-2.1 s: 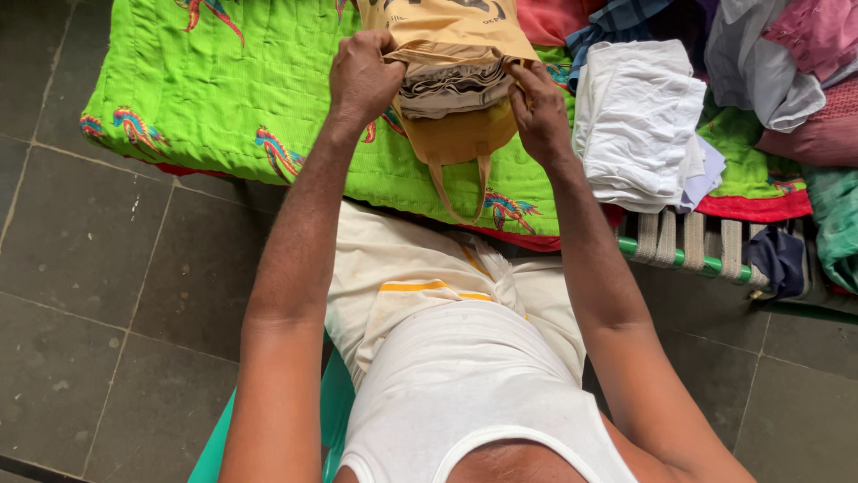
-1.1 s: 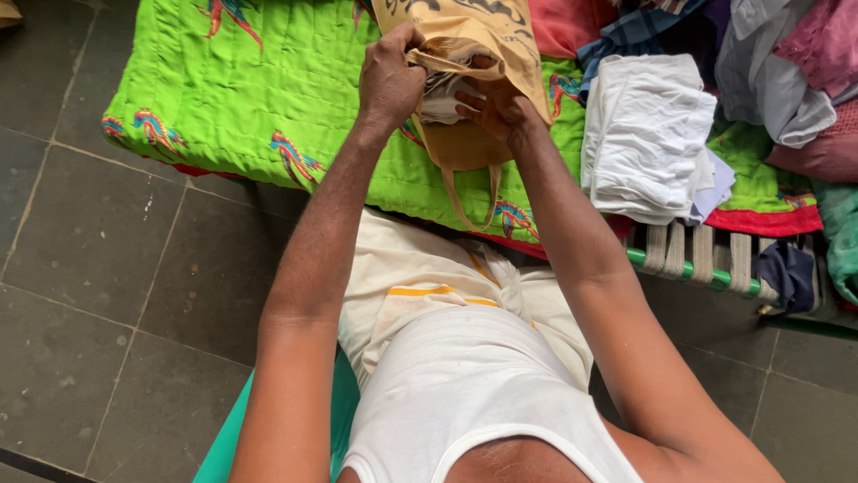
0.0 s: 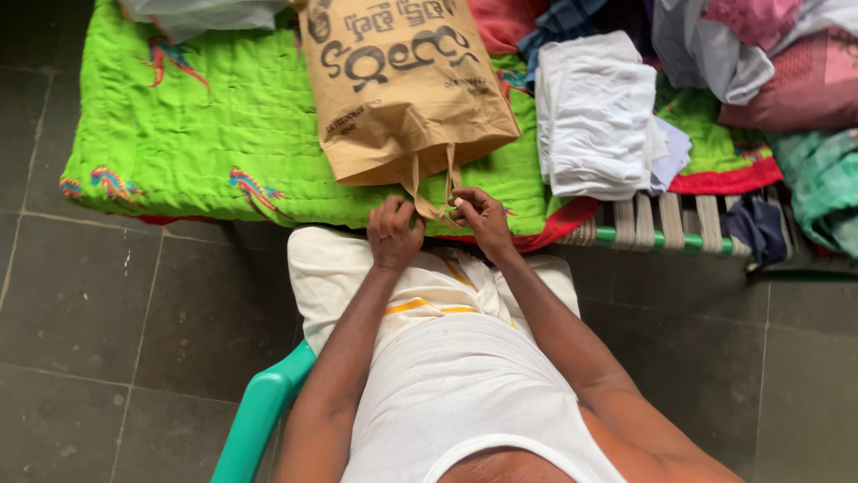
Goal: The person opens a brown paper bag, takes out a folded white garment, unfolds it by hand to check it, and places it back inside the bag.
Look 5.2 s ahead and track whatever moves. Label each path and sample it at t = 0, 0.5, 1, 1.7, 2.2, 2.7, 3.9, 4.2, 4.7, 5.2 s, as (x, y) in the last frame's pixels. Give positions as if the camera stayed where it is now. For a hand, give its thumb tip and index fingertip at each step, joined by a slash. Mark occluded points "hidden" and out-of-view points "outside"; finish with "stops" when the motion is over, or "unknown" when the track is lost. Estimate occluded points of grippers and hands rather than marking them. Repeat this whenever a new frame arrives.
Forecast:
brown printed paper bag: (402, 74) (386, 79) (386, 79) (386, 79) (386, 79) (386, 79) (386, 79) (398, 74) (401, 59) (393, 41)
left hand: (420, 217)/(412, 210) (412, 218)/(406, 209) (416, 215)/(411, 204) (420, 216)/(416, 205) (416, 194)/(408, 183) (460, 191)/(448, 159) (445, 188)/(427, 185) (434, 220)/(421, 206) (384, 16)/(387, 28) (404, 90)/(396, 68)
right hand: (459, 202)/(454, 193) (479, 193)/(477, 178) (616, 352)/(641, 307) (619, 326)/(651, 296) (552, 214)/(591, 164) (560, 162)/(585, 127) (544, 161)/(567, 122) (546, 157)/(571, 118) (464, 80)/(463, 75) (465, 19)/(464, 40)

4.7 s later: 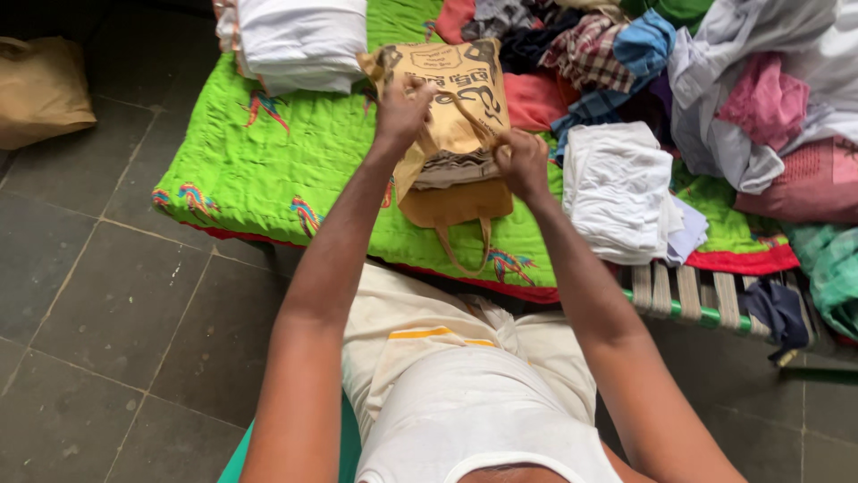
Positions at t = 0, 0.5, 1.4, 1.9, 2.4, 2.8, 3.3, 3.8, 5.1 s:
brown printed paper bag: (446, 121) (442, 109) (436, 109) (439, 122) (442, 118) (439, 111) (428, 107) stops
left hand: (438, 92)/(438, 101) (446, 151)/(441, 133) (451, 154)/(444, 119) (439, 130)/(419, 126) (458, 183)/(452, 171) (426, 135)/(423, 137) (411, 97)/(411, 95) (423, 104)/(408, 99) (420, 101)/(434, 103)
right hand: (497, 148)/(497, 144) (503, 102)/(501, 118) (483, 101)/(478, 92) (468, 143)/(467, 143) (463, 140)/(459, 125) (462, 141)/(459, 128) (464, 135)/(463, 116) (471, 131)/(467, 114) (446, 141)/(441, 118)

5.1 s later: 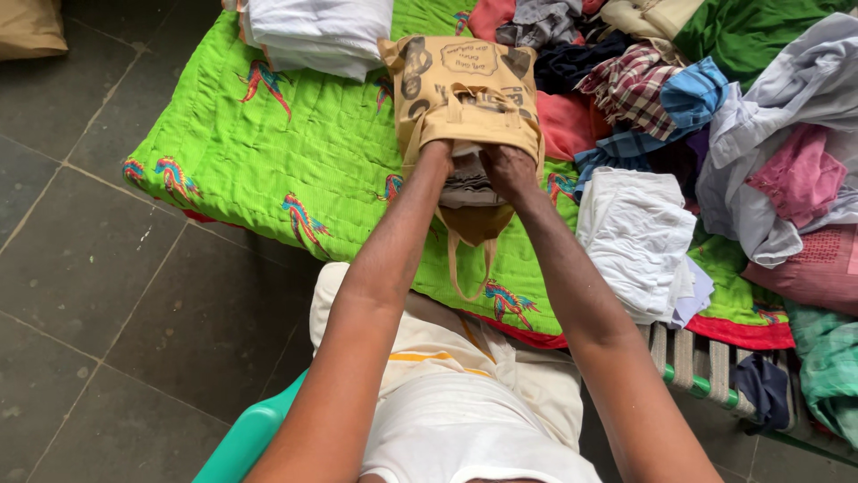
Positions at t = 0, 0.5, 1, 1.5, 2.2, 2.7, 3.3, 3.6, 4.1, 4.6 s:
brown printed paper bag: (468, 114) (473, 113) (475, 114) (482, 122) (482, 122) (482, 122) (494, 131) (505, 134) (496, 127) (504, 126)
folded white garment: hidden (498, 183) (487, 175) (483, 202) (490, 221) (504, 220) (499, 214) (508, 211) (505, 217) (497, 211)
left hand: (458, 103)/(472, 106) (458, 162)/(455, 158) (449, 163)/(464, 160) (454, 197)/(454, 195) (449, 215)/(445, 207) (474, 209)/(461, 187) (496, 182)/(489, 187) (499, 222)/(501, 204) (499, 163)/(515, 148) (507, 152)/(539, 134)
right hand: (482, 154)/(481, 129) (532, 141)/(530, 141) (532, 144)/(523, 141) (512, 186)/(514, 175) (536, 221)/(518, 208) (520, 225)/(523, 212) (519, 224)/(521, 212) (519, 224)/(521, 212) (511, 226)/(520, 210) (510, 226)/(518, 211)

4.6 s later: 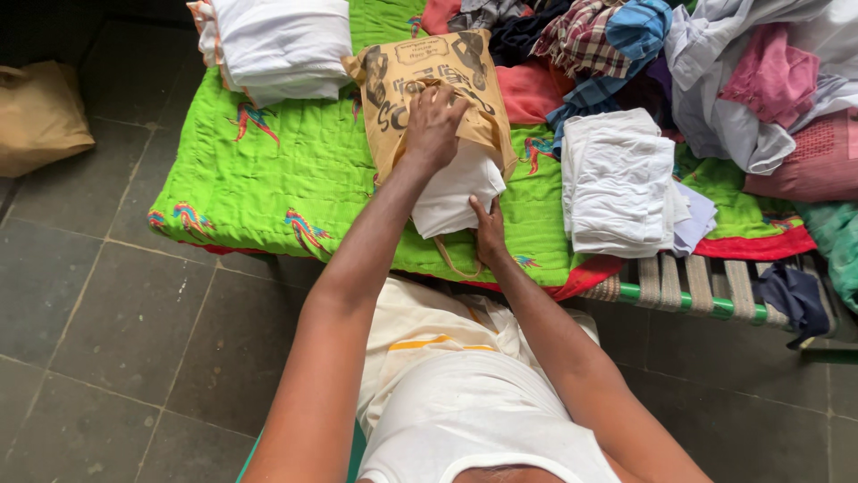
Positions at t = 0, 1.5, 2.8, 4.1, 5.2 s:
brown printed paper bag: (433, 105) (416, 121) stops
left hand: (444, 128)/(467, 105) (430, 200)/(431, 197) (422, 199)/(431, 198) (421, 208)/(421, 202) (421, 207)/(424, 204)
right hand: (473, 199)/(482, 186) (509, 190)/(487, 181) (491, 180)/(489, 166) (495, 183)/(473, 178) (492, 186)/(472, 183)

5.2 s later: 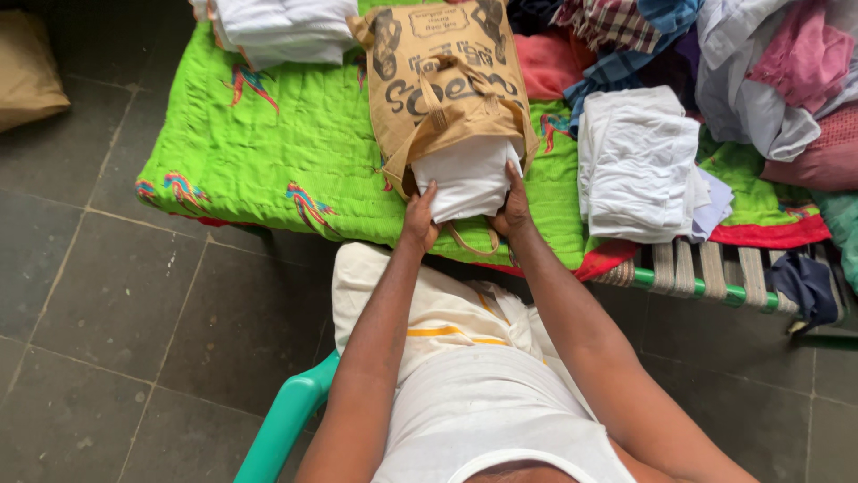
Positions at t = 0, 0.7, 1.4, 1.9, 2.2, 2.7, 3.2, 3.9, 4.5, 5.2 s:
folded white garment: (466, 178) (463, 186) (455, 184) (455, 180) (467, 179) (471, 183) (472, 197) (474, 189) (471, 202) (468, 203)
left hand: (433, 183)/(435, 179) (433, 195)/(433, 190) (520, 326)/(528, 317) (522, 303)/(514, 299) (432, 190)/(430, 187) (423, 173)/(416, 165) (438, 184)/(424, 166) (440, 184)/(434, 173) (439, 197)/(441, 192) (439, 207)/(442, 206)
right hand: (509, 162)/(487, 158) (496, 166)/(480, 168) (482, 168)/(478, 171) (484, 161)/(477, 161) (511, 144)/(486, 141) (506, 153)/(487, 148) (501, 173)/(489, 160) (526, 155)/(493, 144) (500, 178)/(492, 169) (502, 186)/(489, 175)

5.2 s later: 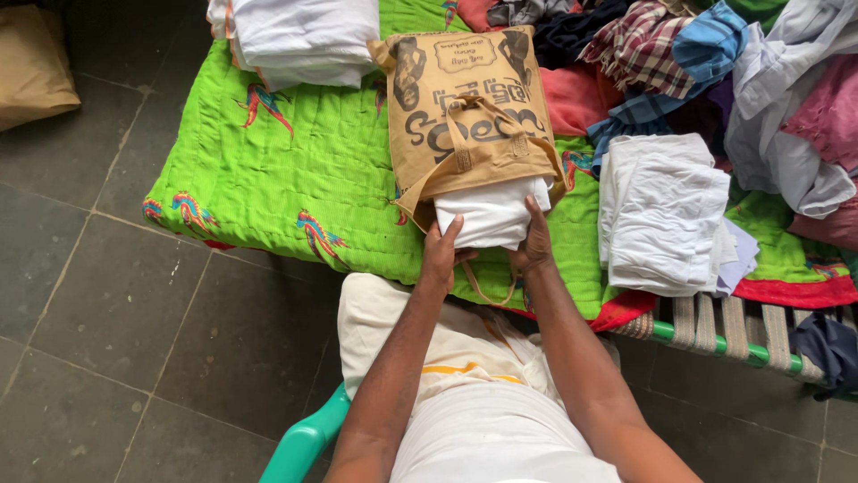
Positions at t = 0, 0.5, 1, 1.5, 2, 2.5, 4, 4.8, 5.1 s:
brown printed paper bag: (468, 114) (468, 114) (468, 114) (468, 114) (468, 114) (468, 128) (467, 161) stops
folded white garment: (488, 215) (490, 213) (491, 212) (491, 217) (491, 216) (492, 218) (505, 282) (499, 287) (497, 271)
left hand: (459, 218)/(460, 216) (458, 231)/(460, 227) (445, 211)/(442, 201) (438, 210)/(433, 206) (438, 200)/(438, 207) (439, 194)/(435, 185) (406, 288)/(429, 262) (417, 293)/(422, 263) (429, 289)/(431, 261)
right hand: (526, 201)/(511, 187) (535, 198)/(509, 187) (512, 218)/(512, 201) (503, 230)/(511, 206) (512, 228)/(516, 206) (519, 216)/(508, 206) (604, 327)/(584, 297) (611, 320)/(594, 301) (568, 301)/(563, 275)

